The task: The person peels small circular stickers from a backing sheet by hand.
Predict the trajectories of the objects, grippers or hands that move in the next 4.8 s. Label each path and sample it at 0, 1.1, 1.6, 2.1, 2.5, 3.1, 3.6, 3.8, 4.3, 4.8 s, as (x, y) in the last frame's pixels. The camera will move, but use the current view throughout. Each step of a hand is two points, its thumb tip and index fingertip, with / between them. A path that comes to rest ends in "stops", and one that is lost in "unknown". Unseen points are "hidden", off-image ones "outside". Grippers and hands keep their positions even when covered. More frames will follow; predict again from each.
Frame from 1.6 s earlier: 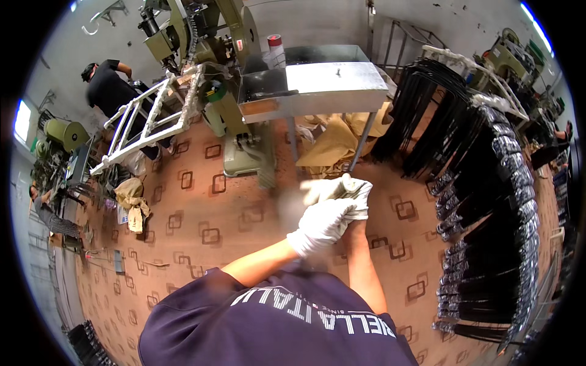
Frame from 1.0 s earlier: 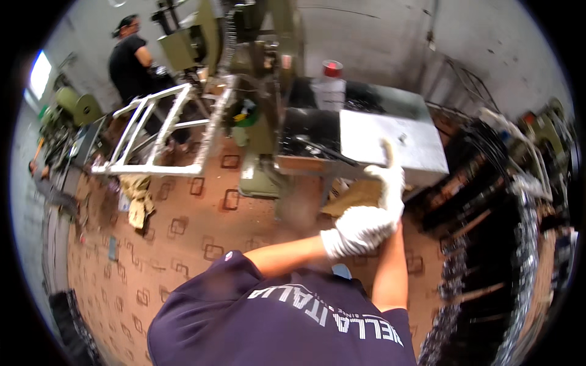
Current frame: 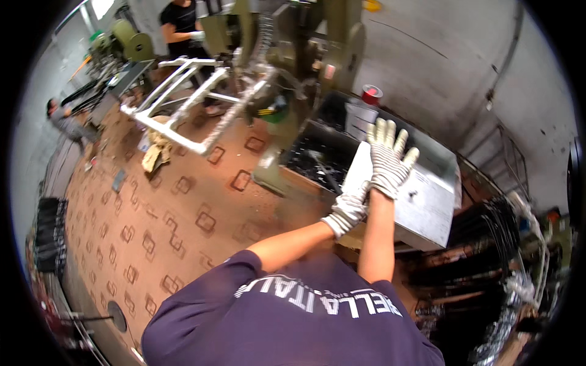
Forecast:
white sheet of blue-bordered labels: (360, 119) (344, 149) (355, 174) (367, 176) (402, 198) (422, 263) (422, 247) (418, 245) (408, 237) (400, 223)
left hand: (372, 201)/(366, 179) (361, 169)/(363, 141) (359, 184)/(361, 163) (368, 189)/(377, 182) (410, 224)/(422, 214) (421, 266)/(431, 263) (417, 259)/(431, 250) (415, 250)/(426, 242) (417, 241)/(425, 233) (410, 249)/(421, 248)
right hand: (418, 151)/(406, 129) (379, 148)/(366, 144) (350, 187)/(348, 173) (369, 203)/(377, 185) (404, 236)/(418, 226) (407, 276)/(425, 268) (410, 257)/(421, 249) (409, 250)/(420, 243) (404, 251)/(416, 235) (409, 249)/(409, 235)

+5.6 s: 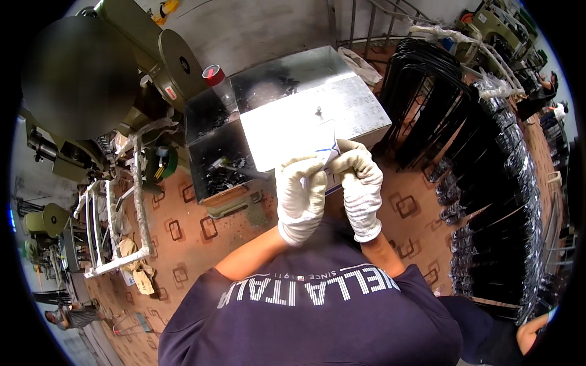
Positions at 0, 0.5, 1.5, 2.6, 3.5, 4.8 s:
white sheet of blue-bordered labels: (319, 157) (309, 159) (284, 187) (273, 179) (278, 177) (214, 113)
small blue-bordered white label: hidden (313, 165) (305, 172) (303, 156) (318, 169) (326, 236)
left hand: (324, 174)/(321, 163) (324, 178)/(303, 130) (298, 172)/(298, 149) (290, 166)/(290, 144) (283, 156)/(283, 139) (271, 130)/(265, 107)
right hand: (343, 162)/(335, 157) (328, 160)/(327, 159) (309, 161)/(312, 155) (321, 147)/(315, 125) (324, 168)/(326, 161) (334, 242)/(339, 239)

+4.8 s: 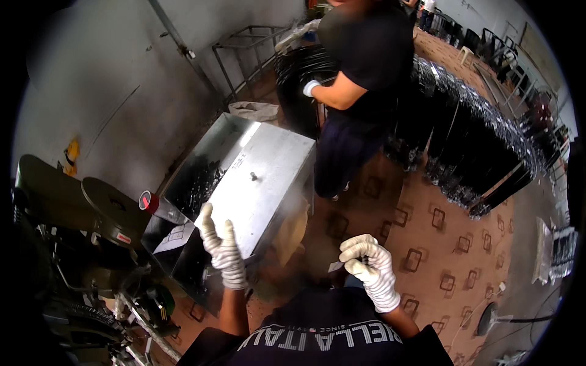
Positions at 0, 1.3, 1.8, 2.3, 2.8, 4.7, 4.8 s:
small blue-bordered white label: (335, 266) (538, 247) (546, 236) (550, 187) (536, 159) hidden hidden
left hand: (228, 221)/(210, 206) (526, 234)/(526, 234) (540, 218)/(540, 218) (537, 176)/(539, 167) (534, 165)/(535, 161) (526, 121)/(525, 116) (524, 120)/(522, 115)
right hand: (344, 265)/(345, 260) (539, 251)/(540, 250) (548, 239)/(547, 238) (551, 188)/(551, 187) (537, 158)/(536, 158) (524, 121)/(521, 121) (524, 118)/(521, 119)

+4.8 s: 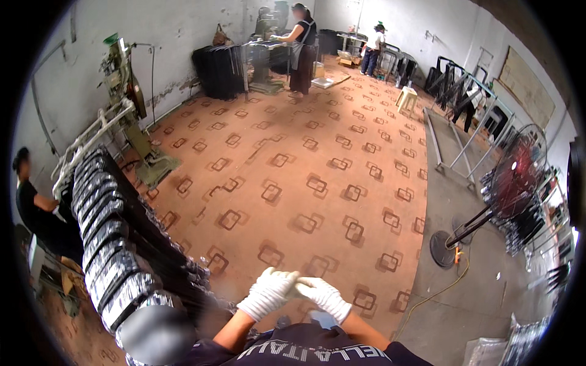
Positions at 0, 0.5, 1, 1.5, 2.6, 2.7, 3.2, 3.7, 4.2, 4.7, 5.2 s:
left hand: (296, 293)/(297, 275) (359, 223)/(360, 217) (362, 174)/(359, 174) (409, 139)/(407, 137) (400, 90)/(396, 92) (408, 87)/(402, 88) (389, 81)/(388, 81) (380, 74)/(382, 75) (393, 69)/(393, 70) (387, 67)/(385, 67) (386, 64)/(385, 65)
right hand: (296, 287)/(293, 282) (384, 192)/(377, 189) (391, 158)/(385, 160) (420, 136)/(416, 137) (421, 91)/(416, 95) (420, 90)/(415, 94) (407, 81)/(404, 84) (394, 71)/(392, 69) (400, 72)/(398, 72) (399, 65)/(398, 64) (399, 61)/(398, 61)

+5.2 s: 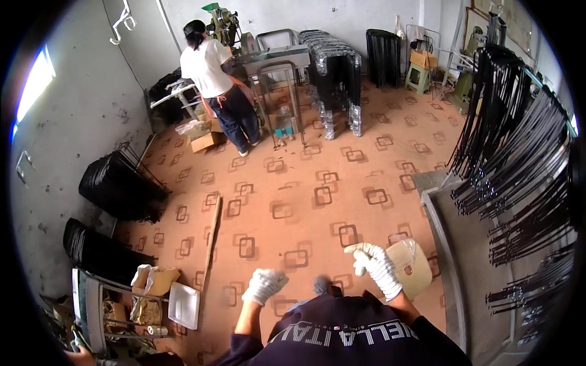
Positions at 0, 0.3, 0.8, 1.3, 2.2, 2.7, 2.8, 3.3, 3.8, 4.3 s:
left hand: (288, 278)/(282, 278) (324, 210)/(323, 208) (303, 141)/(299, 144) (292, 110)/(289, 114) (293, 69)/(291, 66) (293, 64)/(289, 59) (294, 62)/(290, 57) (291, 61)/(290, 65) (266, 60)/(265, 62) (261, 63)/(258, 61)
right hand: (356, 253)/(349, 255) (374, 205)/(370, 215) (358, 115)/(354, 114) (333, 88)/(329, 90) (311, 55)/(310, 59) (308, 58)/(306, 60) (308, 59)/(307, 60) (298, 57)/(298, 56) (283, 54)/(283, 54) (274, 61)/(270, 57)

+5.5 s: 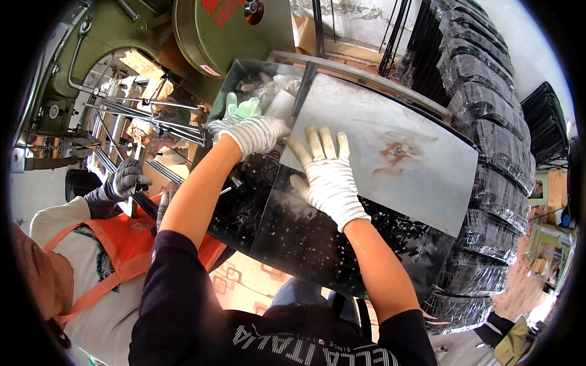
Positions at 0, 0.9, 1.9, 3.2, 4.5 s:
strip of round red stickers: hidden (268, 124) (269, 125) (315, 132) (287, 129)
left hand: (269, 139)/(282, 133) (274, 124)/(271, 120) (269, 121)/(272, 115) (284, 139)/(281, 131) (273, 123)/(288, 116)
right hand: (298, 178)/(295, 138) (297, 173)/(296, 136) (284, 144)/(296, 115) (346, 115)/(352, 75) (285, 123)/(287, 131)

